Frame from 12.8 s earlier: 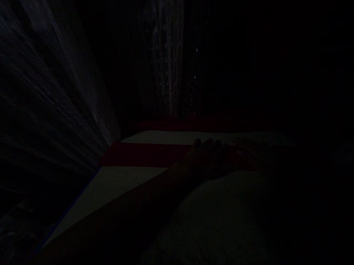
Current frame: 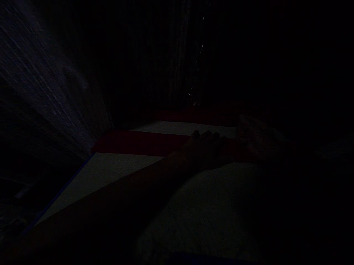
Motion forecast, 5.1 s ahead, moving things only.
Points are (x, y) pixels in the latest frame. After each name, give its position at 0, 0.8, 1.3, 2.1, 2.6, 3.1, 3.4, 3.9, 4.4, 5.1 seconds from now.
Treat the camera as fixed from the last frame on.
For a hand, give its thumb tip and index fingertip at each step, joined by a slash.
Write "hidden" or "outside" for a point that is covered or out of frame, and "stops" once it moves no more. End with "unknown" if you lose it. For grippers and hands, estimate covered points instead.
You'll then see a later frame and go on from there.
right hand: (236, 117)/(241, 129) (233, 125)/(243, 125) unknown

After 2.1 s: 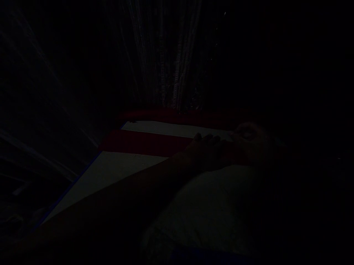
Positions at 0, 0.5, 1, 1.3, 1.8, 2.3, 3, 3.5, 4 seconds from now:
right hand: (227, 132)/(234, 132) (236, 124)/(241, 137) (244, 120)/(239, 133) (227, 131)/(220, 123) (238, 122)/(223, 122) (233, 127)/(221, 127) (227, 129)/(219, 128) stops

